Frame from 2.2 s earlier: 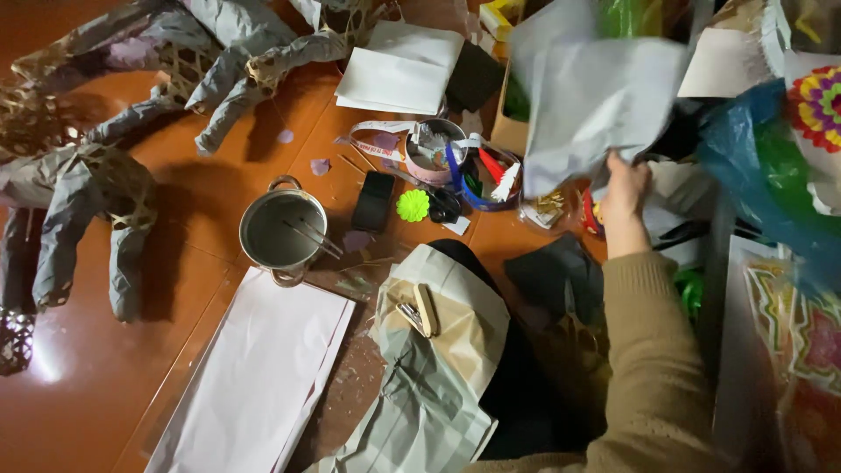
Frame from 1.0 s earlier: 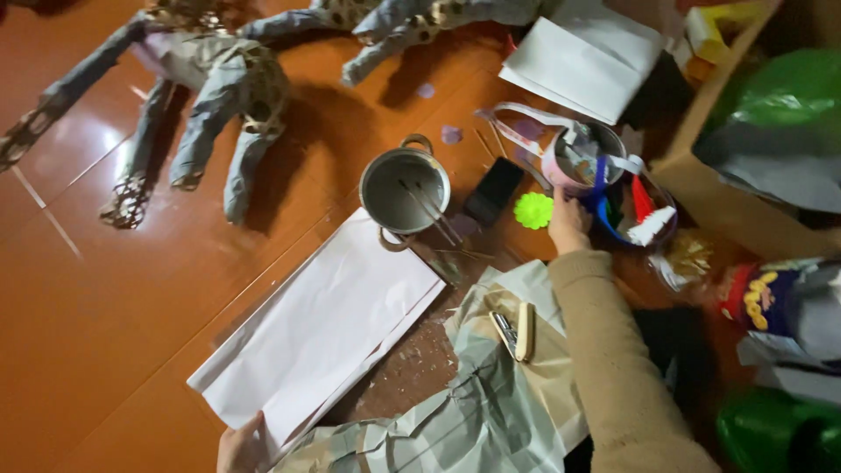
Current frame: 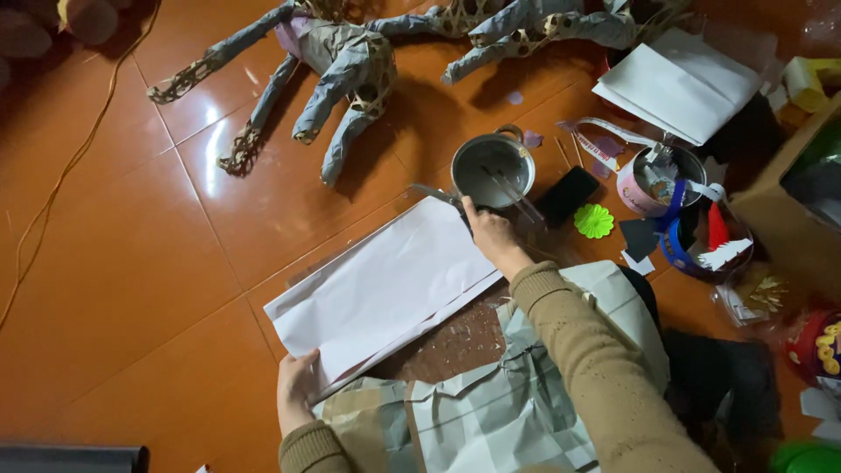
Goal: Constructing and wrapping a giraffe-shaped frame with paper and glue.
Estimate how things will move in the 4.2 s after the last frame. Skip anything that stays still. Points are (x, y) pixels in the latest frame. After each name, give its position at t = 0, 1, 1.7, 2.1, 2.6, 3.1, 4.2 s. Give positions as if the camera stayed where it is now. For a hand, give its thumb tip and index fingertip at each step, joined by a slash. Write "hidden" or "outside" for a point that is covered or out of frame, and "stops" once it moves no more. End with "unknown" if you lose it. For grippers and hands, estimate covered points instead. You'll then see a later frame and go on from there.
black-handled pinking shears: (460, 206) (441, 380) (414, 379) (410, 376) (400, 357) (396, 342) (378, 311)
folded white paper stack: (388, 292) (421, 255) (400, 247) (399, 246) (405, 249) (406, 249) (414, 265)
left hand: (315, 345)/(316, 341) (367, 317)/(354, 308) (358, 313)/(332, 294) (356, 313)/(334, 292) (361, 314)/(338, 293) (364, 316)/(345, 297) (367, 324)/(340, 295)
right hand: (481, 220)/(469, 194) (440, 386)/(431, 388) (405, 390)/(406, 391) (396, 394)/(398, 386) (391, 369)/(391, 371) (379, 352)/(383, 360) (362, 329)/(369, 328)

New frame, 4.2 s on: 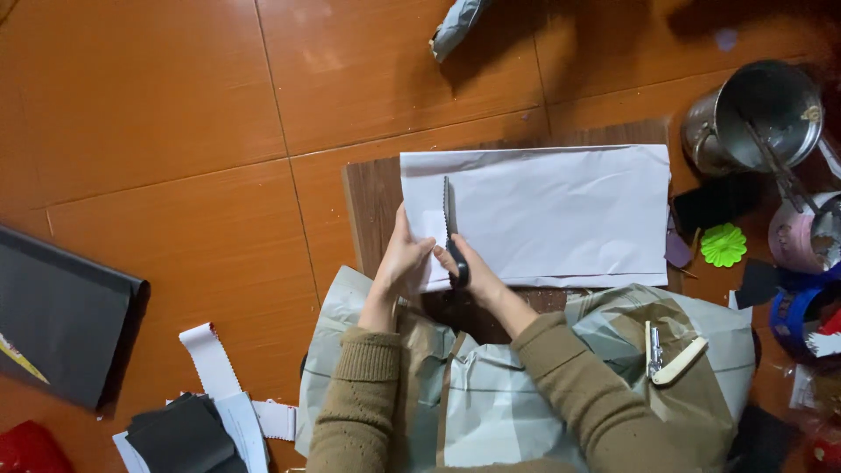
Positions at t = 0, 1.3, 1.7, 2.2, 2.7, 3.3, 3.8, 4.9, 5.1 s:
black-handled pinking shears: (452, 236) (442, 219) (546, 327) (516, 351) (505, 329) (500, 312) (491, 307) (483, 267) (479, 244)
folded white paper stack: (536, 217) (563, 231) (563, 231) (576, 214) (568, 207) (562, 215) (549, 219) (543, 226) (544, 229)
white zigzag-edged paper strip: hidden (386, 219) (289, 252) stops
left hand: (431, 241)/(413, 198) (390, 236)/(367, 197) (375, 219)/(349, 193) (457, 253)/(447, 256) (472, 256)/(455, 230) (471, 261)/(456, 224) (462, 247)/(444, 206) (459, 252)/(435, 206) (467, 250)/(437, 207)
right hand: (433, 251)/(436, 250) (430, 223)/(440, 198) (541, 340)/(532, 294) (516, 337)/(509, 320) (501, 329)/(499, 302) (496, 314)/(494, 284) (480, 311)/(485, 279) (473, 267)/(476, 243) (466, 252)/(475, 229)

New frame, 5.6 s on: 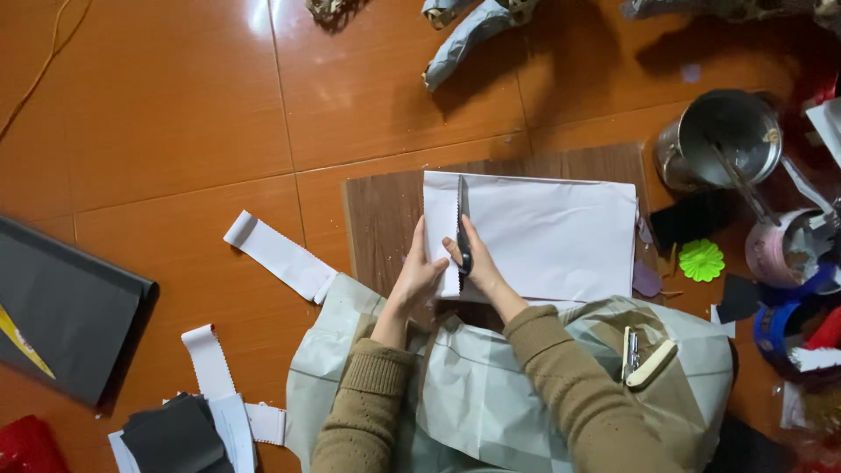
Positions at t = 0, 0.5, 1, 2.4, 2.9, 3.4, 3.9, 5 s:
black-handled pinking shears: (464, 233) (459, 221) (467, 245) (498, 329) (468, 313) (467, 308) (470, 313) (462, 289)
folded white paper stack: (536, 238) (543, 240) (543, 240) (487, 190) (497, 207) (495, 204) (496, 210) (499, 231)
white zigzag-edged paper strip: hidden (437, 235) (273, 246) (269, 268) stops
left hand: (445, 261)/(423, 214) (443, 264)/(421, 216) (297, 251)/(263, 223) (439, 256)/(427, 236) (444, 265)/(433, 243) (444, 266)/(434, 241) (443, 267)/(434, 244) (436, 268)/(416, 226)
right hand: (443, 239)/(458, 215) (438, 227)/(458, 201) (456, 260)/(463, 223) (488, 335)/(482, 299) (460, 317)/(460, 291) (461, 315)/(464, 287) (455, 324)/(463, 285) (443, 294)/(455, 265)

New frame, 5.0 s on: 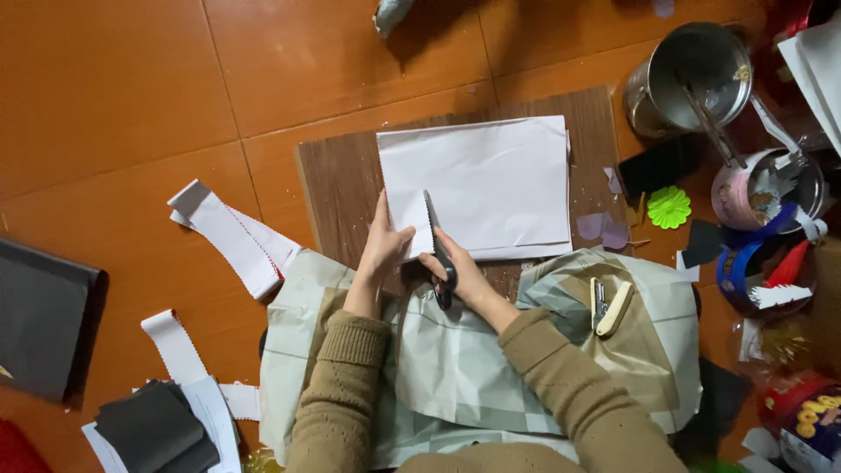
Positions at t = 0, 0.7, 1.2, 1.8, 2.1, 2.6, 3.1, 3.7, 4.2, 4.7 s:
black-handled pinking shears: (439, 250) (440, 212) (442, 197) (454, 195) (512, 220) (518, 218) (509, 211) (459, 273) (446, 271) (445, 247)
folded white paper stack: (476, 188) (485, 207) (505, 203) (515, 211) (515, 211) (515, 211) (499, 203) (465, 161) (459, 172) (468, 190)
white zigzag-edged paper strip: hidden hidden (417, 206) (338, 175) (216, 244) stops
left hand: (411, 229)/(388, 186) (416, 241)/(395, 191) (420, 241)/(399, 192) (340, 213)/(302, 165) (234, 268)/(200, 235) (432, 244)/(429, 242) (454, 253)/(443, 229) (422, 224)/(393, 181) (417, 231)/(395, 191) (428, 239)/(410, 200)
right hand: (419, 256)/(430, 225) (422, 223)/(428, 197) (421, 208)/(440, 176) (463, 190)/(446, 211) (491, 240)/(503, 197) (503, 237)/(527, 194) (495, 233)/(517, 188) (450, 276)/(450, 247) (440, 278)/(441, 248) (438, 246)/(444, 227)

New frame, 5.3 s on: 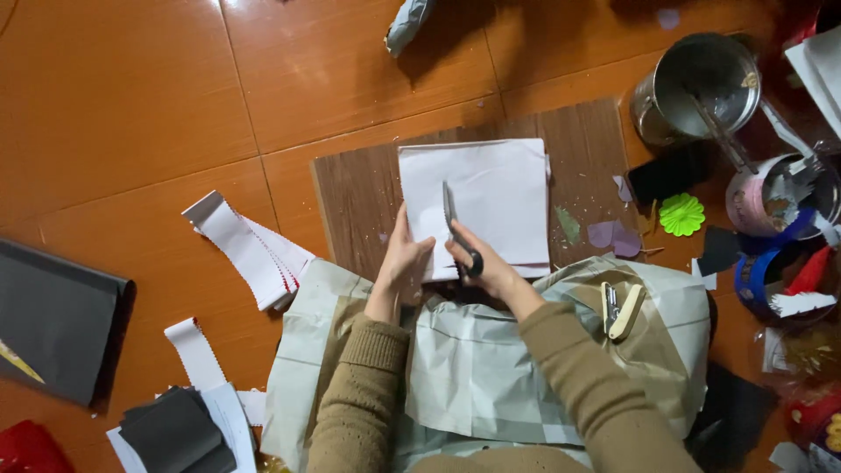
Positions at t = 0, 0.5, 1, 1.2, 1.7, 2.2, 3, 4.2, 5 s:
black-handled pinking shears: (455, 235) (449, 227) (448, 219) (451, 201) (447, 210) (503, 227) (511, 210) (460, 273) (439, 261)
folded white paper stack: (474, 209) (474, 215) (476, 213) (499, 211) (492, 215) (492, 215) (478, 209) (420, 161) (431, 182)
white zigzag-edged paper strip: hidden hidden hidden (427, 220) (349, 202) (219, 264) (239, 263) stops
left hand: (434, 241)/(415, 198) (432, 246)/(420, 207) (434, 243)/(424, 207) (435, 247)/(426, 208) (356, 226)/(326, 186) (263, 254)/(215, 236) (454, 256)/(441, 235) (417, 217)/(397, 202) (421, 233)/(405, 216)
right hand: (447, 243)/(448, 225) (440, 234)/(446, 211) (430, 227)/(445, 198) (434, 210)/(446, 182) (434, 224)/(438, 191) (489, 243)/(504, 202) (489, 224)/(518, 188) (450, 291)/(446, 254) (423, 274)/(433, 243)

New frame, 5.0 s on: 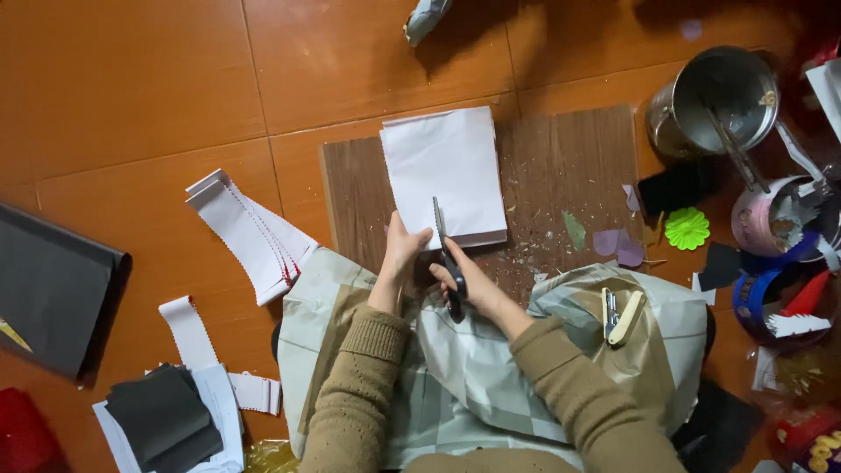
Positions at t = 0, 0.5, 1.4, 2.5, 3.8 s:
black-handled pinking shears: (447, 258) (448, 249) (453, 219) (451, 208) (502, 228)
folded white paper stack: (444, 177) (449, 192) (461, 212) (484, 217) (472, 215)
white zigzag-edged paper strip: hidden hidden hidden (429, 212) (211, 297)
left hand: (429, 229)/(414, 210) (427, 228)/(408, 193) (436, 243)/(422, 201) (436, 245)/(429, 201) (454, 247)/(442, 237)
right hand: (431, 269)/(441, 239) (431, 260)/(444, 230) (439, 227)/(448, 205) (429, 212)/(449, 185) (488, 253)/(517, 213)

